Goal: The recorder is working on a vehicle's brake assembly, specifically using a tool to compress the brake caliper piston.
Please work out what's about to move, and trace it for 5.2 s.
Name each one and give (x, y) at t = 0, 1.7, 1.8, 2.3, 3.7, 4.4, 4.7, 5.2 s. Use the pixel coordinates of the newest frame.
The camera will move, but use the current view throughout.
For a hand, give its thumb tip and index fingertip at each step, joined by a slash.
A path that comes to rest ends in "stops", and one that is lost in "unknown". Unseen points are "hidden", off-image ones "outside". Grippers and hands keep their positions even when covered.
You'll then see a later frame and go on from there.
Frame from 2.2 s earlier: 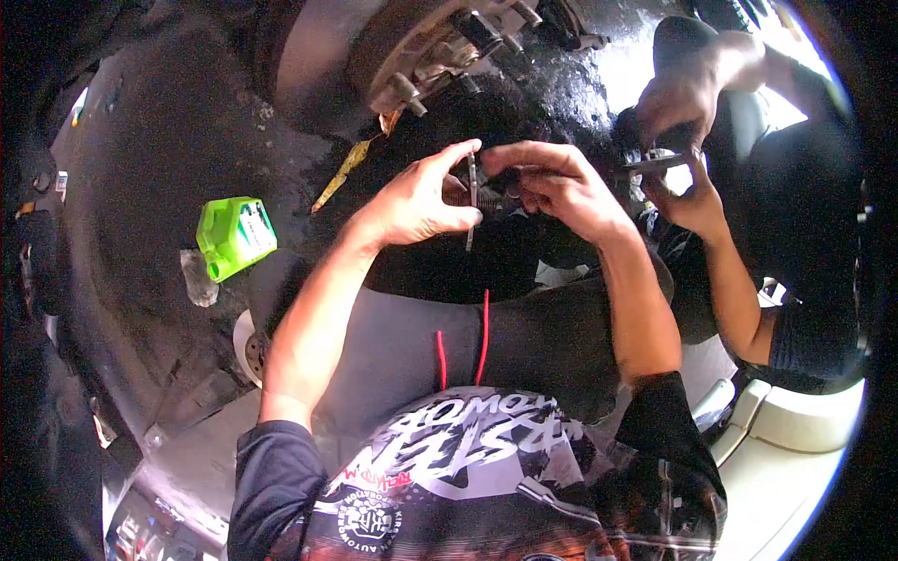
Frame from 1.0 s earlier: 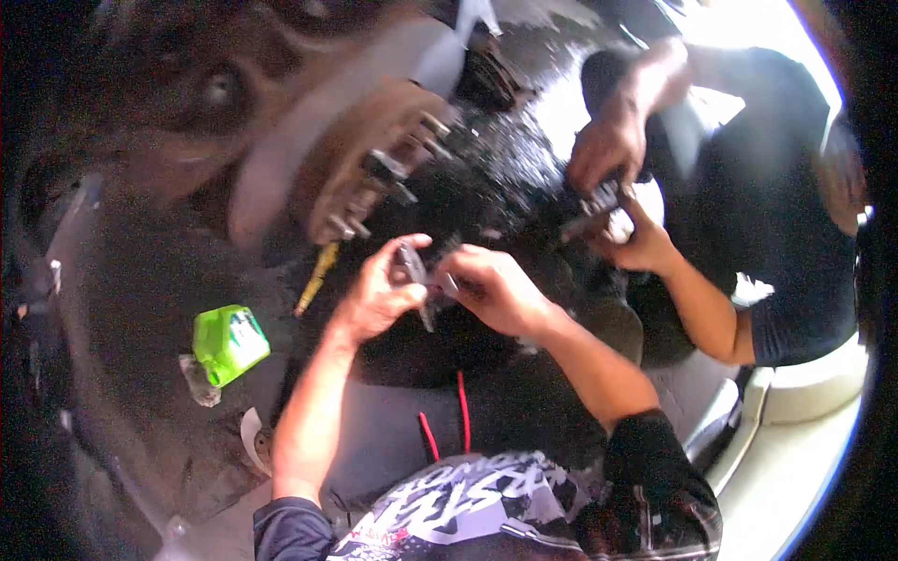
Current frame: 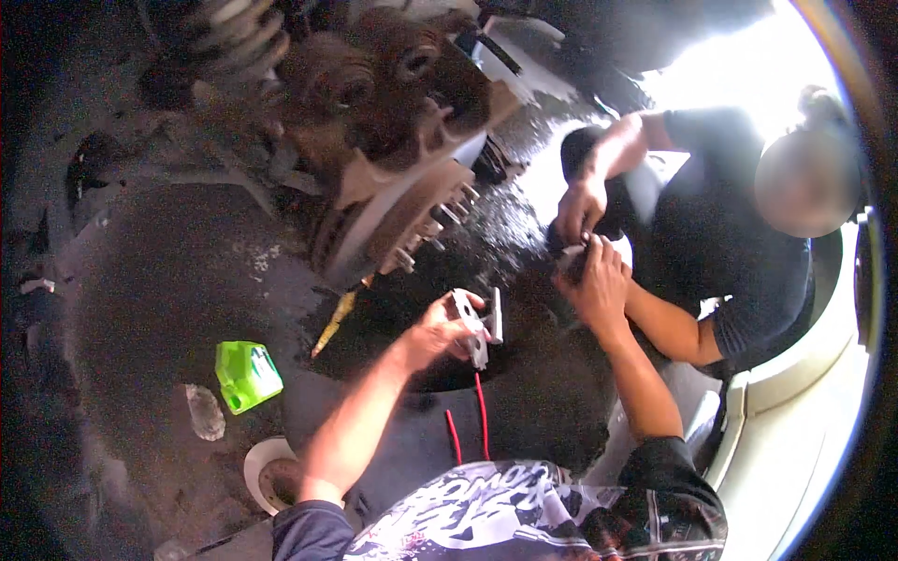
metal T-handle piston compressor tool: (478, 325) (477, 327) (477, 326) (473, 326) (463, 318) (469, 305) (470, 311) (466, 294)
dark worn brake pad: (572, 262) (353, 64) (349, 63) (360, 56) hidden hidden hidden hidden
left hand: (479, 326)/(481, 305) (480, 333)/(473, 311) (480, 333)/(473, 311) (478, 333)/(469, 312) (468, 329)/(458, 294) (461, 297)/(474, 284) (463, 302)/(463, 283) (468, 285)/(476, 277)
right hand: (555, 279)/(591, 228) (436, 54)/(416, 7) (434, 59)/(413, 11) (406, 72)/(374, 30) (488, 283)/(488, 275) (491, 331)/(485, 299) (479, 324)/(474, 303) (484, 265)/(483, 278)

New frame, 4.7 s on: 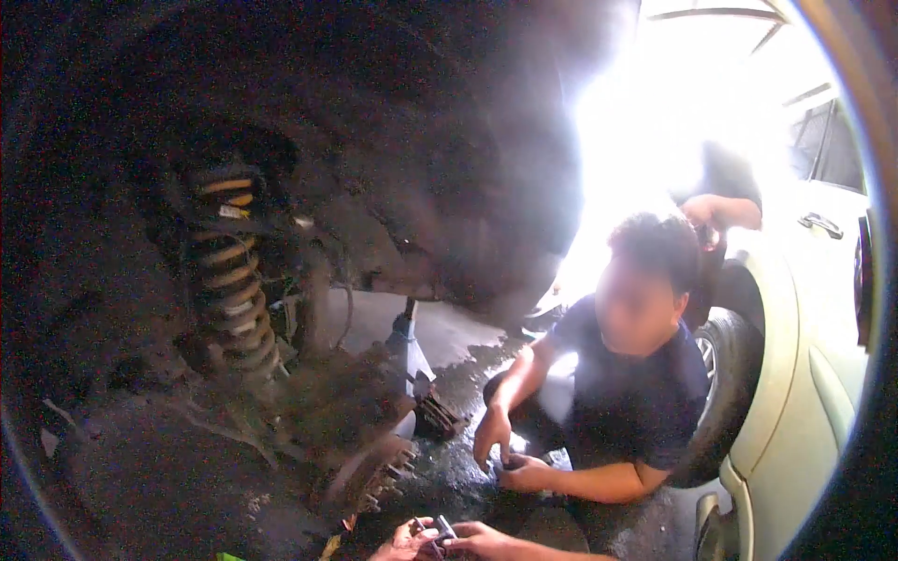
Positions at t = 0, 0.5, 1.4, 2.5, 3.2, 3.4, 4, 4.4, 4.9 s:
metal T-handle piston compressor tool: (436, 536) (425, 523) (442, 529) (436, 525) (420, 520) (431, 519) (429, 526) (423, 527) (433, 515)
left hand: (428, 530)/(428, 519) (422, 516)/(431, 511) (444, 521)/(434, 499) (428, 513)/(422, 501) (420, 516)/(419, 504) (426, 506)/(424, 492) (423, 512)/(421, 500) (420, 516)/(418, 504) (422, 510)/(418, 492)
right hand: (443, 543)/(438, 530) (433, 501)/(437, 511) (458, 515)/(463, 537) (470, 544)/(453, 543) (462, 514)/(435, 511) (476, 536)/(454, 538) (475, 514)/(450, 506) (476, 527)/(447, 524) (462, 501)/(463, 521)

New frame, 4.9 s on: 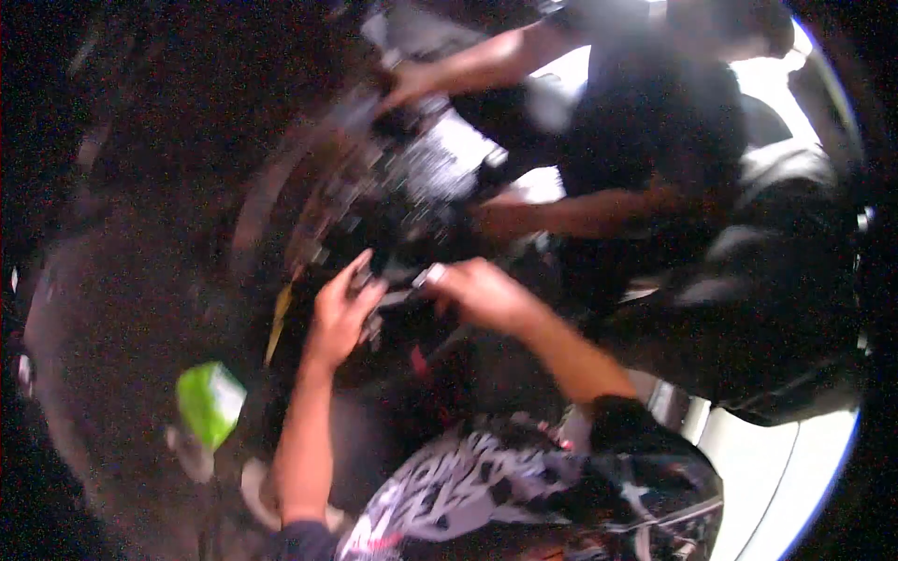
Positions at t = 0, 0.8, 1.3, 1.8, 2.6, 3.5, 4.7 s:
metal T-handle piston compressor tool: (393, 292) (395, 299) (390, 299) (393, 308) (224, 147) (211, 149) (245, 138)
dark worn brake pad: hidden (235, 61) hidden hidden (201, 76) (191, 88) (191, 88)
left hand: (377, 287)/(368, 254) (384, 284)/(373, 249) (375, 285)/(358, 240) (383, 302)/(365, 239) (151, 171)/(132, 82) (166, 190)/(154, 159) (216, 147)/(212, 107)
right hand: (432, 272)/(431, 295) (417, 308)/(406, 290) (442, 264)/(397, 279) (428, 301)/(395, 295) (236, 163)/(265, 158) (213, 183)/(258, 170) (299, 191)/(313, 135)

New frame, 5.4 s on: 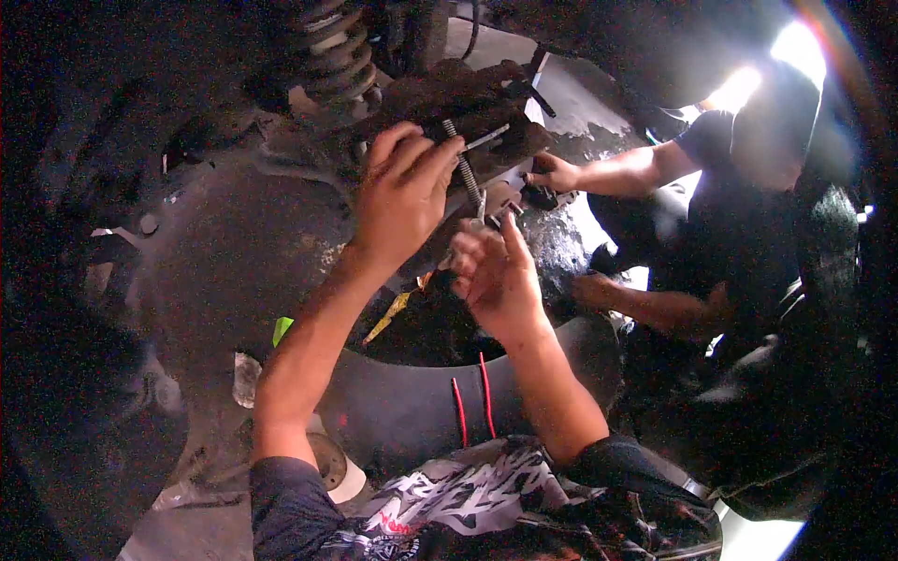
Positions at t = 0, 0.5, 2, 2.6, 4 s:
left hand: (455, 162)/(463, 140) (454, 161)/(461, 140) (429, 132)/(446, 91) (428, 127)/(457, 116) (454, 151)/(454, 139)
right hand: (502, 216)/(486, 214) (492, 223)/(467, 226) (505, 190)/(491, 200) (501, 201)/(487, 194) (466, 199)/(465, 191)

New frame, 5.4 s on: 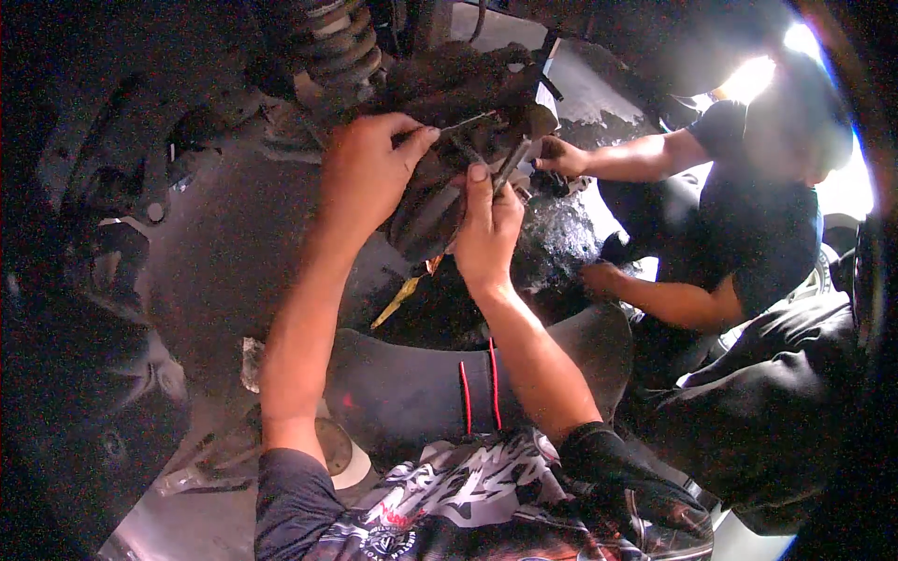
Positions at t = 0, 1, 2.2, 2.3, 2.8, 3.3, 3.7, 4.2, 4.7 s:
metal T-handle piston compressor tool: (471, 150) (461, 159) (462, 156) (463, 156) (462, 160) (453, 164) (448, 162) stops
right hand: (472, 169)/(459, 185) (498, 211)/(503, 179) (473, 189)/(485, 180) (497, 173)/(475, 189) (466, 206)/(487, 209) (463, 216)/(498, 174) (463, 185)/(445, 218) (447, 218)/(478, 179) (470, 228)/(497, 188)

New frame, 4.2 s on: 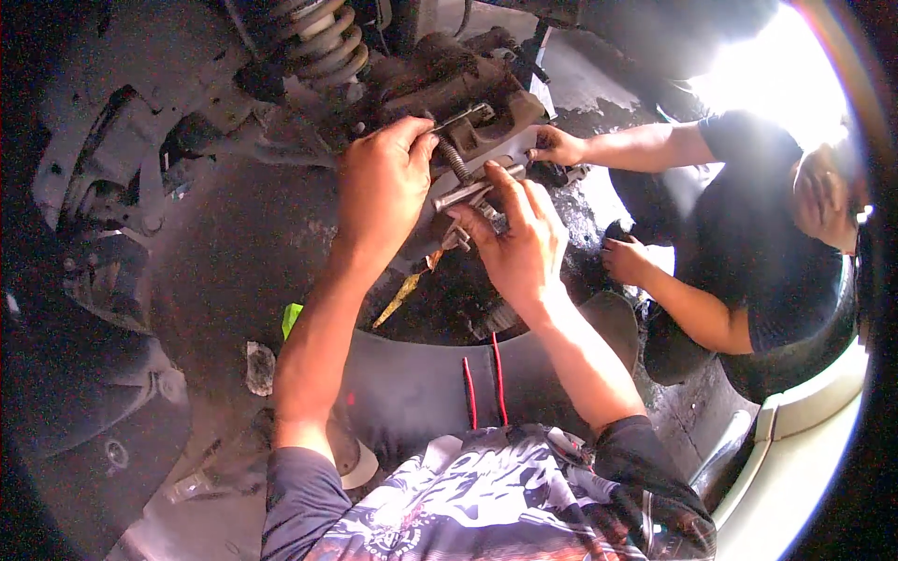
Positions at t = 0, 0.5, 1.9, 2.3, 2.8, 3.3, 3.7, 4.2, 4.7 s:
metal T-handle piston compressor tool: (453, 157) (455, 155) (457, 160) (465, 152) (471, 158) (465, 155) (471, 152) (459, 145) (469, 145)
left hand: (436, 136)/(427, 123) (441, 136)/(431, 123) (426, 139)/(425, 115) (427, 130)/(423, 137) (421, 130)/(428, 137) (405, 135)/(418, 123) (407, 126)/(400, 92) stops
right hand: (459, 209)/(491, 168) (483, 219)/(511, 178) (485, 176)/(467, 201) (482, 220)/(494, 170) (502, 187)/(510, 167) (465, 203)/(487, 185) (514, 178)/(515, 163) (467, 205)/(471, 184) (489, 136)/(484, 158)

